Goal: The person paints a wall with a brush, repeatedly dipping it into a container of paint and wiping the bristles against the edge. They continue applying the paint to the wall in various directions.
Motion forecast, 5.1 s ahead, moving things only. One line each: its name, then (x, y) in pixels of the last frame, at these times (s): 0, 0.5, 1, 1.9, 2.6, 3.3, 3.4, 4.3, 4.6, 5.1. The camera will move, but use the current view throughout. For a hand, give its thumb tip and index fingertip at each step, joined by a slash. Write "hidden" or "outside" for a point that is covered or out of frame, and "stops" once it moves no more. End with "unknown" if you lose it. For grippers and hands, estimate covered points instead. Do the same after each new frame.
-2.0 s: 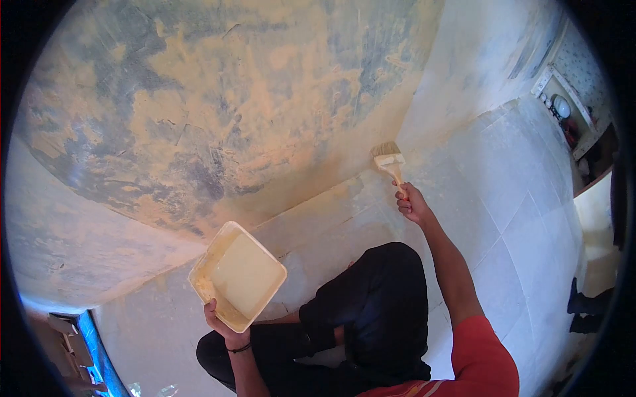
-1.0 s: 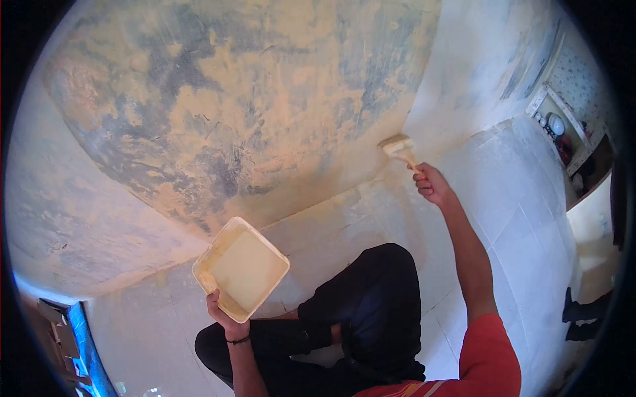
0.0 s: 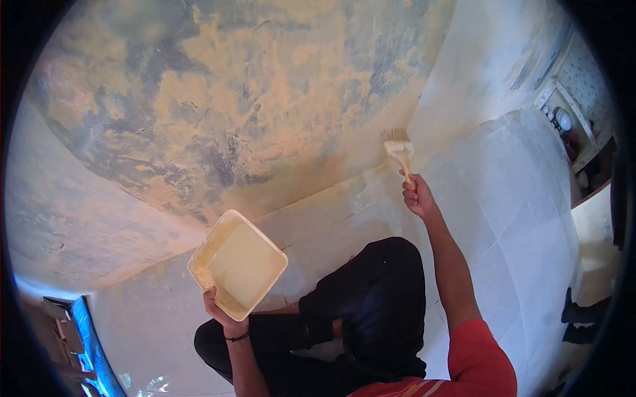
square cream plastic paint container: (238, 264) (245, 261) (236, 264) (228, 262) (236, 268) (287, 289) (288, 289) (262, 273) (257, 271) (264, 273)
wide paintbrush with red-tipped handle: (402, 158) (382, 186) (396, 142) (236, 274) (224, 276) (267, 289) (268, 285) (248, 272) (244, 295) (257, 289)
left hand: (211, 289)/(218, 270) (216, 285)/(221, 267) (210, 288)/(216, 269) (211, 290)/(209, 272) (213, 287)/(224, 269) (252, 288)/(263, 270) (254, 289)/(263, 267) (227, 283)/(239, 266) (224, 284)/(234, 267) (229, 284)/(243, 269)
right hand: (412, 175)/(402, 171) (392, 195)/(386, 196) (411, 164)/(398, 161) (253, 290)/(253, 272) (246, 290)/(231, 269) (253, 270)/(258, 253) (253, 270)/(260, 251) (260, 289)/(253, 283) (256, 312)/(248, 308) (265, 270)/(269, 246)

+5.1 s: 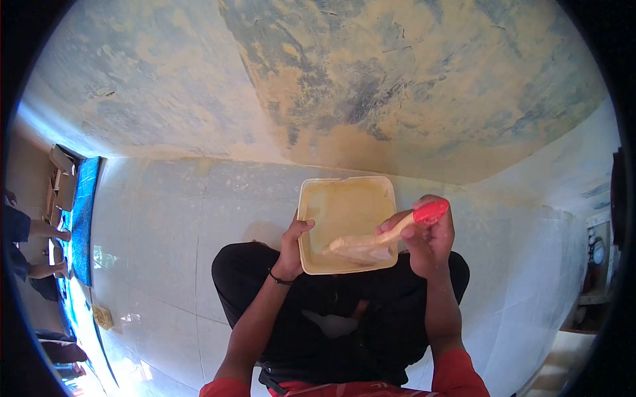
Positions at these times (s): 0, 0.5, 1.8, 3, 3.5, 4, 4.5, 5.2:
wide paintbrush with red-tipped handle: (376, 243) (364, 241) (349, 241) (353, 244) (366, 218) (353, 221) (343, 227) (362, 213)
left hand: (307, 219)/(323, 209) (315, 228)/(324, 208) (313, 227)/(321, 207) (310, 227)/(320, 206) (314, 228)/(323, 209) (312, 230)/(319, 208) (313, 235)/(320, 207) (309, 230)/(318, 206)
right hand: (405, 230)/(410, 207) (364, 230)/(369, 212) (354, 252)/(354, 237) (355, 249)/(361, 230) (362, 240)/(374, 230) (347, 247)/(352, 238) (338, 255)/(346, 246) (362, 233)/(366, 226)

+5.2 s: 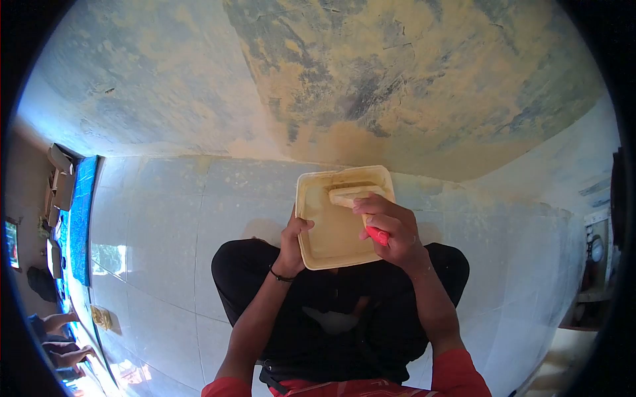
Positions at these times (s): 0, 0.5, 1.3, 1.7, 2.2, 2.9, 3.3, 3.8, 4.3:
wide paintbrush with red-tipped handle: (364, 206) (346, 210) (342, 220) (343, 225) (351, 233) (403, 222) (407, 222) (364, 221) (366, 216)
right hand: (364, 227)/(368, 219) (350, 236)/(352, 228) (346, 238)/(363, 230) (355, 237)/(365, 231) (379, 208)/(376, 222) (467, 197)/(452, 213) (468, 216)/(452, 225) (358, 234)/(366, 224) (373, 231)/(384, 213)

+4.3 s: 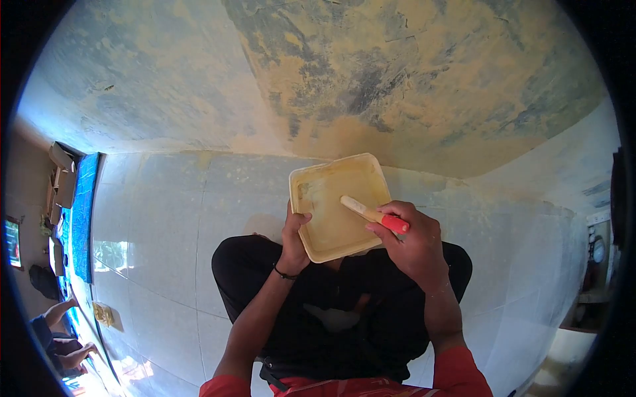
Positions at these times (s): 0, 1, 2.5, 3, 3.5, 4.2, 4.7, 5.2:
square cream plastic paint container: (340, 206) (347, 213) (349, 213) (350, 216) (346, 210) (341, 207) (347, 213) (347, 213)
wide paintbrush with red-tipped handle: (368, 212) (334, 208) (341, 210) (339, 215) (338, 229) (344, 243) (376, 215) (383, 202)
left hand: (307, 218)/(311, 195) (310, 224)/(313, 195) (310, 227)/(313, 198) (311, 228)/(318, 200) (306, 219)/(319, 206) (305, 221)/(309, 198) (310, 223)/(316, 197) (310, 224)/(314, 194)
right hand: (375, 228)/(386, 210) (344, 240)/(350, 231) (349, 243)/(352, 237) (348, 247)/(351, 237) (349, 257)/(347, 251) (359, 254)/(357, 248) (392, 203)/(405, 185) (405, 180)/(418, 173)

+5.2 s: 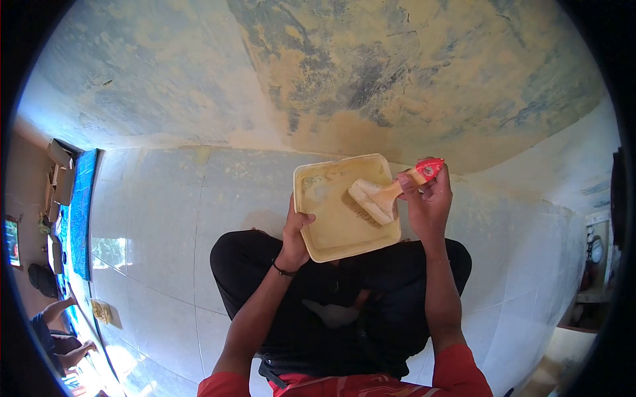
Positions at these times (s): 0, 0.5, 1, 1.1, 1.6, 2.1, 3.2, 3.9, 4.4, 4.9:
square cream plastic paint container: (347, 207) (354, 218) (360, 228) (360, 228) (360, 227) (356, 219) (347, 206) stops
wide paintbrush with red-tipped handle: (384, 197) (373, 207) (362, 220) (362, 220) (362, 222) (381, 194) (416, 170) (410, 170) (378, 190) (361, 200)
left hand: (310, 218)/(314, 189) (319, 225)/(319, 189) (326, 228)/(333, 196) (326, 227)/(333, 198) (327, 226)/(332, 194) (320, 219)/(326, 194) (310, 215)/(315, 193) stops
right hand: (406, 174)/(418, 167) (387, 179)/(399, 167) (370, 189)/(379, 172) (369, 188)/(380, 170) (371, 185)/(381, 168) (412, 173)/(421, 162) (460, 175)/(460, 163) (451, 172)/(449, 166) (418, 185)/(428, 173) (372, 204)/(386, 190)

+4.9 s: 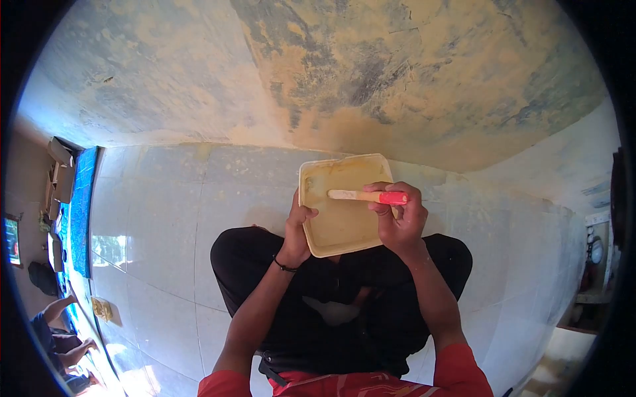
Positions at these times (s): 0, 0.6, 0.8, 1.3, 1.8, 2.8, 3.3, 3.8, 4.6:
square cream plastic paint container: (349, 204) (348, 202) (345, 200) (343, 199) (343, 199) (349, 204) (358, 212) (360, 215) (353, 208)
wide paintbrush with red-tipped handle: (363, 197) (391, 181) (388, 181) (392, 183) (400, 190) (398, 193) (370, 198) (375, 193) (369, 207)
left hand: (313, 212)/(318, 186) (310, 210)/(315, 188) (308, 210)/(313, 187) (307, 210)/(312, 187) (309, 209)/(313, 184) (317, 210)/(318, 181) (324, 215)/(327, 186) (328, 220)/(332, 187) (316, 203)/(325, 190)
right hand: (374, 200)/(388, 186) (432, 159)/(438, 153) (434, 161)/(438, 153) (424, 174)/(435, 164) (426, 177)/(436, 167) (406, 186)/(417, 170) (381, 215)/(383, 203) (386, 210)/(384, 199) (398, 192)/(417, 179)

